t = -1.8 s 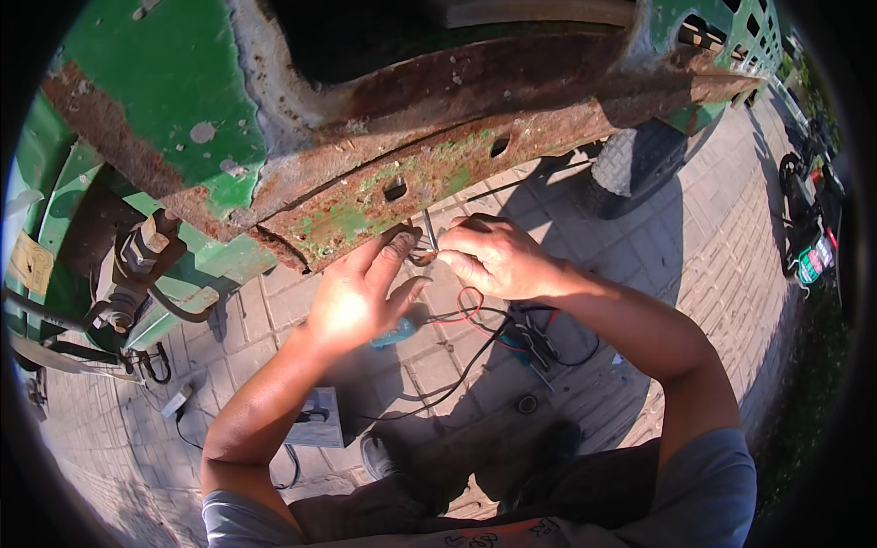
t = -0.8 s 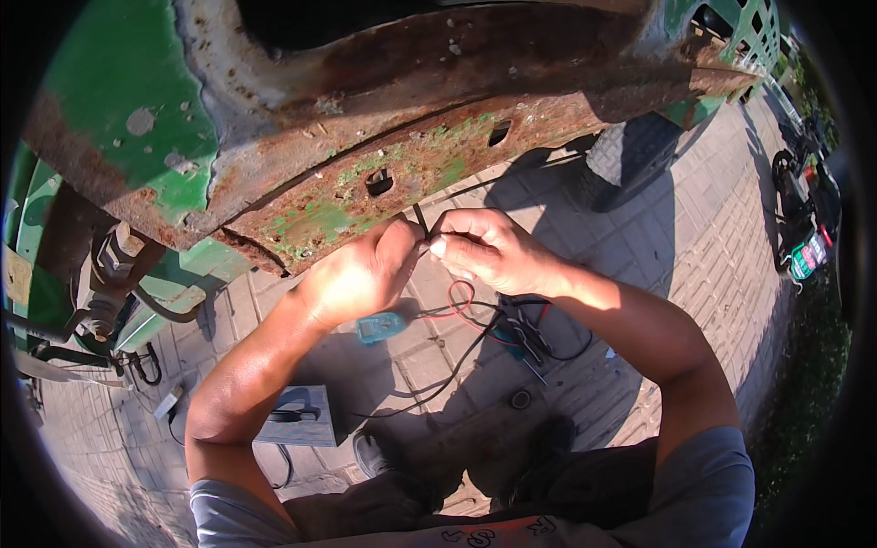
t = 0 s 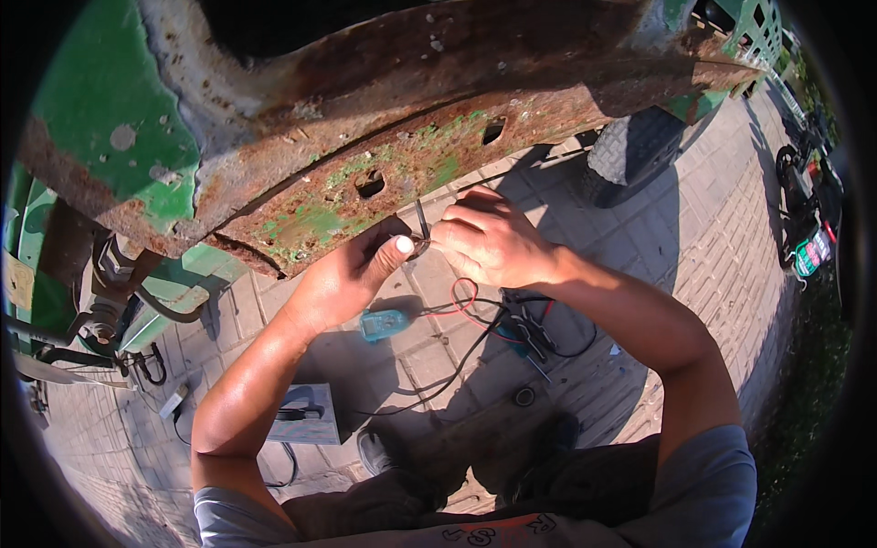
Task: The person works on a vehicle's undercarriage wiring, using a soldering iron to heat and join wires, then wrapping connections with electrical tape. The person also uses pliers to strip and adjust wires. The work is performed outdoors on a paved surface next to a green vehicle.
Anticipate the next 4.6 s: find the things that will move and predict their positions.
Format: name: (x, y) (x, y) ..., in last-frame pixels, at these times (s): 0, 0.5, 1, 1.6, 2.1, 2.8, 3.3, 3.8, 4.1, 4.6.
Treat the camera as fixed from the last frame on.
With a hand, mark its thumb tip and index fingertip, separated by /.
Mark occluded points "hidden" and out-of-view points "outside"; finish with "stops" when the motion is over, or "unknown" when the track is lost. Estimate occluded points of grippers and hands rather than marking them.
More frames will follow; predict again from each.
black wire with spliced end: (425, 240) (423, 238) (422, 241) (410, 248) (411, 248) (410, 248) (409, 249) (411, 251) (425, 242) (427, 246)
left hand: (413, 256)/(400, 241) (409, 260)/(401, 219) (410, 256)/(407, 237) (405, 246)/(402, 271) (406, 252)/(396, 272) (407, 257)/(401, 264) (400, 241)/(399, 268) (395, 241)/(400, 265) (407, 275)/(392, 247) (416, 245)/(414, 267)
right hand: (443, 252)/(439, 239) (442, 250)/(433, 234) (438, 250)/(436, 239) (435, 238)/(433, 259) (419, 262)/(428, 273) (422, 234)/(428, 278) (438, 230)/(437, 272) (418, 261)/(432, 263) (434, 252)/(445, 248) (436, 258)/(446, 246)

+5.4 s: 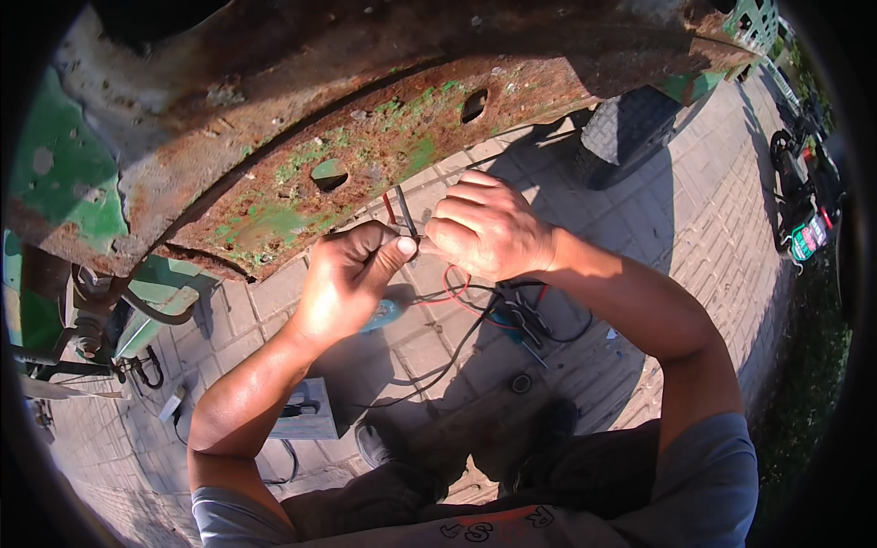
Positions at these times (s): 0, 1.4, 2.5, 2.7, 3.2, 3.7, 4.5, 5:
black wire with spliced end: (415, 237) (423, 221) stops
left hand: (408, 248)/(397, 255) (410, 251)/(412, 228) (418, 246)/(427, 229) stops
right hand: (427, 253)/(442, 236) (449, 245)/(446, 229) (434, 217)/(444, 244) (437, 214)/(451, 245) (453, 239)/(453, 221) (435, 226)/(440, 240) (445, 238)/(447, 218) (433, 222)/(446, 244)

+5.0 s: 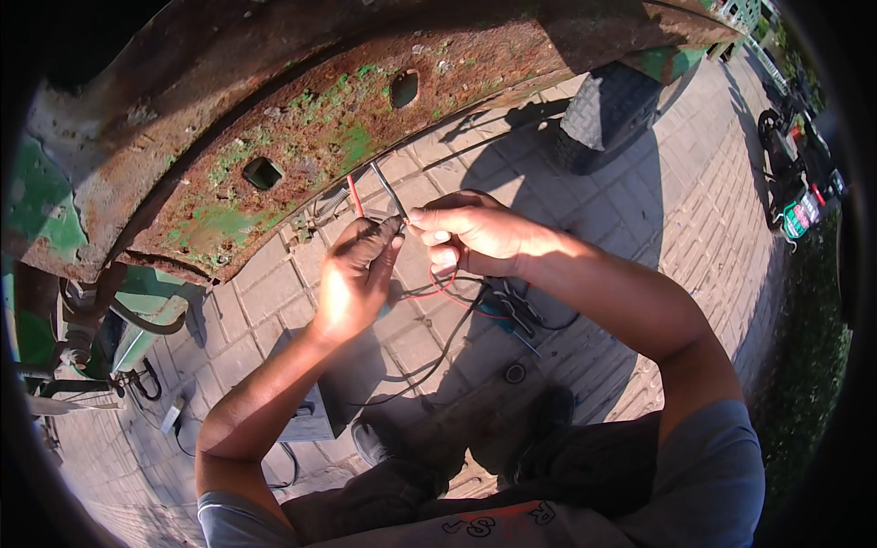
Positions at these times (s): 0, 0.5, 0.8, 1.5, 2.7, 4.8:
black wire with spliced end: (406, 218) (411, 213) (410, 212) (410, 209) (397, 193) (390, 213)
pliers with black and grey handles: (515, 304) (515, 304) (515, 304) (515, 304) (501, 295) (470, 279)
left hand: (399, 244)/(401, 224) (403, 240)/(407, 221) (403, 239)/(406, 221) (404, 234)/(408, 224) (405, 196)/(414, 219) (392, 222)/(388, 237)
right hand: (413, 215)/(427, 236) (434, 227)/(430, 213) (424, 214)/(424, 223) (445, 218)/(426, 206) (520, 318)/(522, 301) (517, 328)/(503, 332)

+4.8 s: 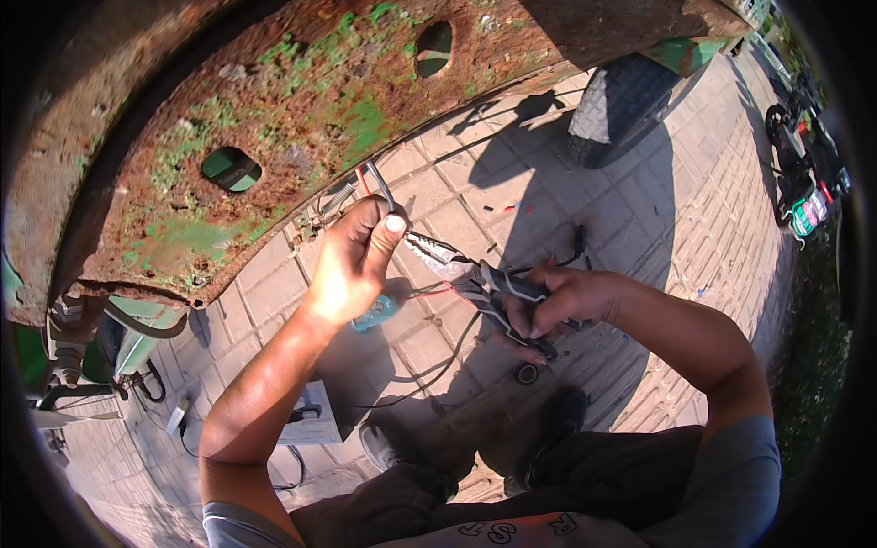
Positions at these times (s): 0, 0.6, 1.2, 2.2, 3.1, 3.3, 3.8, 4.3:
black wire with spliced end: (395, 211) (396, 191) (395, 202) (395, 225) (375, 218) (384, 218) (389, 191) (379, 176)
pliers with black and grey handles: (482, 281) (492, 220) (482, 246) (479, 291) (548, 312) stops
left hand: (398, 221)/(393, 236) (403, 191)/(405, 218) (400, 205)/(395, 224) (421, 240)/(406, 233) (388, 242)/(385, 216) (395, 242)/(389, 223) (380, 213)/(377, 211) (366, 199)/(375, 219)
right hand: (531, 331)/(517, 335) (551, 251)/(529, 219) (534, 288)/(521, 271) (526, 318)/(510, 301) (369, 194)/(382, 218) (379, 195)/(385, 212) (387, 196)/(400, 204) (373, 168)/(386, 182)

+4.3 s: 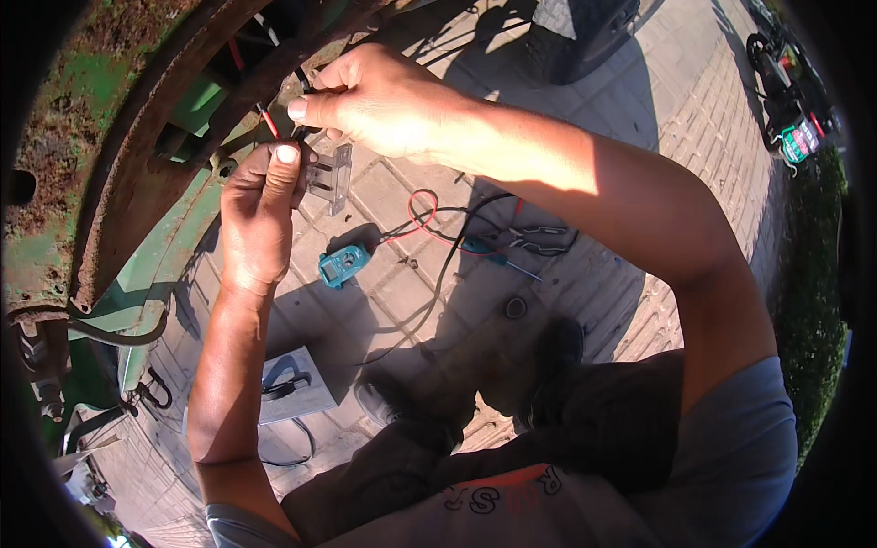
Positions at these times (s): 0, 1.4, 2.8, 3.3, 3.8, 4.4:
black wire with spliced end: (302, 121) (319, 139) (293, 162) (307, 144) (329, 153) (332, 129)
roll of black electrical tape: (514, 307) (417, 221) (338, 146) (325, 157) (341, 191) (288, 167)
left hand: (288, 148)/(306, 168) (339, 224)/(345, 191) (287, 202)/(280, 184) (297, 181)/(307, 168) (309, 195)/(308, 168) (318, 187)/(337, 177)
right hand: (291, 113)/(313, 125) (434, 261)/(434, 231) (364, 160)/(361, 144) (355, 171)/(343, 148) (363, 213)/(362, 191) (324, 147)/(336, 148)

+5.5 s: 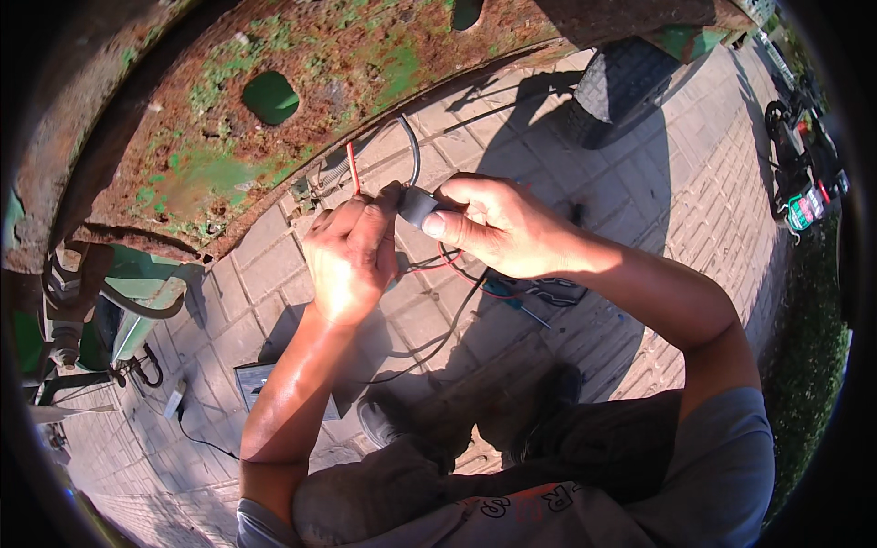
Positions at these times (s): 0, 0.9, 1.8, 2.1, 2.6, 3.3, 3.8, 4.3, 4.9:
black wire with spliced end: (410, 184) (394, 190) (375, 181) (390, 188) (398, 169) (411, 191) (389, 151) (394, 132) (403, 147)
roll of black electrical tape: (422, 210) (425, 193) (380, 166) (421, 193) (374, 186) (438, 220) (386, 211) (382, 194) (414, 187)
left hand: (383, 223)/(394, 197) (382, 206)/(382, 211) (349, 182)/(379, 217) (385, 214)/(380, 224) (406, 222)/(400, 218) (398, 229)/(392, 217) (445, 230)/(386, 193) (435, 215)/(388, 174) (393, 152)/(386, 166)
right hand: (428, 228)/(438, 229) (421, 216)/(440, 200) (398, 199)/(388, 174) (423, 213)/(432, 197) (379, 190)/(404, 164) (444, 245)/(458, 213) (390, 168)/(412, 182) (385, 144)/(392, 157) (402, 161)/(410, 159)

